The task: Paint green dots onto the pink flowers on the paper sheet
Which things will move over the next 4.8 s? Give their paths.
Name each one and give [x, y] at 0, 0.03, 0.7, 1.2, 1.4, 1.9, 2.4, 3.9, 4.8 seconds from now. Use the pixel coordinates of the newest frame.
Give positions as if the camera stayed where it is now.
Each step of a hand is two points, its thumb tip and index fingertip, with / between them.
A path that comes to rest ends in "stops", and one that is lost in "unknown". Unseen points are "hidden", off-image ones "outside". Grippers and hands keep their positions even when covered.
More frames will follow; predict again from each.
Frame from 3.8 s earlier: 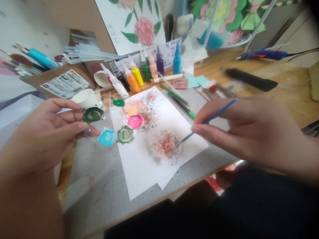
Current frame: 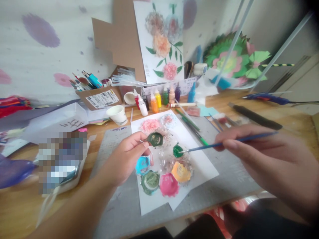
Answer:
clear flower-shaped paint palette: [162, 161] [162, 161] [162, 163] [162, 163] [162, 163] [162, 163] [162, 163] [147, 152] [148, 152]
thin blue paintbrush: [228, 143] [230, 142] [235, 144] [235, 148] [234, 148] [232, 147] [234, 147] [221, 143] [220, 147]
left hand: [150, 143]/[147, 148] [150, 143]/[147, 148] [150, 144]/[147, 148] [150, 144]/[147, 149] [149, 144]/[147, 149] [150, 144]/[147, 149] [150, 145]/[147, 149] [142, 139]/[138, 137] [144, 140]/[138, 136]
right hand: [223, 141]/[222, 147] [224, 140]/[223, 146] [224, 142]/[222, 145] [225, 147]/[224, 149] [227, 148]/[226, 150] [225, 146]/[224, 148] [223, 148]/[222, 147] [217, 141]/[218, 147] [214, 145]/[216, 149]

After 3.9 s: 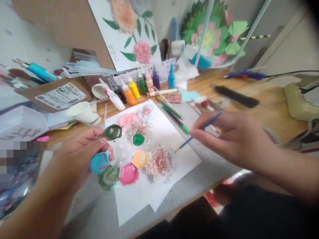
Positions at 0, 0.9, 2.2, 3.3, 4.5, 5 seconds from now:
thin blue paintbrush: [198, 132] [197, 137] [200, 141] [199, 142] [201, 140] [203, 137]
right hand: [193, 130]/[196, 137] [190, 135]/[194, 140] [193, 139]/[195, 145] [193, 141]/[195, 147] [195, 139]/[196, 143] [196, 136]/[197, 139]

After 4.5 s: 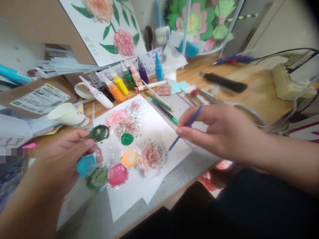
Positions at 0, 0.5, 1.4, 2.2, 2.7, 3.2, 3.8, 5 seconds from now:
clear flower-shaped paint palette: [109, 154] [109, 154] [109, 155] [112, 154] [114, 155] [115, 155] [112, 153] [113, 152]
thin blue paintbrush: [184, 130] [187, 127] [185, 123] [180, 130] [177, 135] [177, 139] [169, 142] [165, 138]
left hand: [98, 143]/[94, 138] [98, 142]/[94, 140] [100, 143]/[95, 138] [98, 143]/[92, 142] [98, 141]/[94, 142] [96, 141]/[95, 144] stops
right hand: [178, 130]/[181, 134] [179, 127]/[181, 130] [174, 127]/[177, 132] [170, 131]/[175, 135] [168, 137]/[175, 141] [173, 143]/[170, 148] [166, 143]/[166, 145] [161, 139]/[162, 140]

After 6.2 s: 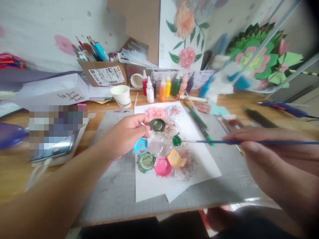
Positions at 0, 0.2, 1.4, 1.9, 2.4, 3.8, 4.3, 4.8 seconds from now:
clear flower-shaped paint palette: [159, 145] [159, 147] [159, 147] [159, 148] [160, 148] [147, 130] [150, 134] [150, 134]
thin blue paintbrush: [250, 142] [241, 147] [242, 140] [232, 140] [240, 140] [232, 149] [215, 151] [216, 150]
left hand: [153, 128]/[151, 131] [154, 129]/[153, 132] [153, 128]/[150, 133] [153, 129]/[152, 133] [153, 129]/[151, 133] [139, 120]/[138, 120] [143, 123]/[141, 123] [143, 122]/[141, 123]
right hand: [240, 143]/[234, 139] [228, 146]/[225, 143] [236, 141]/[235, 137] [227, 141]/[227, 139] [234, 140]/[231, 138] [225, 148]/[225, 146] [211, 150]/[208, 149] [212, 149]/[210, 148]

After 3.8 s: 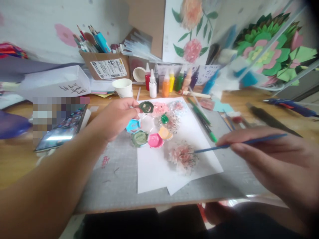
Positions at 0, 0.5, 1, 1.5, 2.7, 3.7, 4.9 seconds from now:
clear flower-shaped paint palette: [149, 124] [152, 128] [152, 128] [153, 128] [152, 128] [153, 129] [153, 131]
thin blue paintbrush: [236, 144] [218, 145] [220, 144] [221, 140] [219, 145] [222, 147] [223, 151]
left hand: [141, 113]/[140, 113] [145, 116]/[143, 117] [145, 116]/[143, 117] [145, 116]/[143, 117] [145, 118]/[144, 117] stops
right hand: [230, 143]/[229, 141] [215, 144]/[212, 144] [215, 143]/[213, 143] [218, 139]/[216, 139] [217, 143]/[215, 143] [217, 146]/[215, 145] [222, 150]/[220, 149]

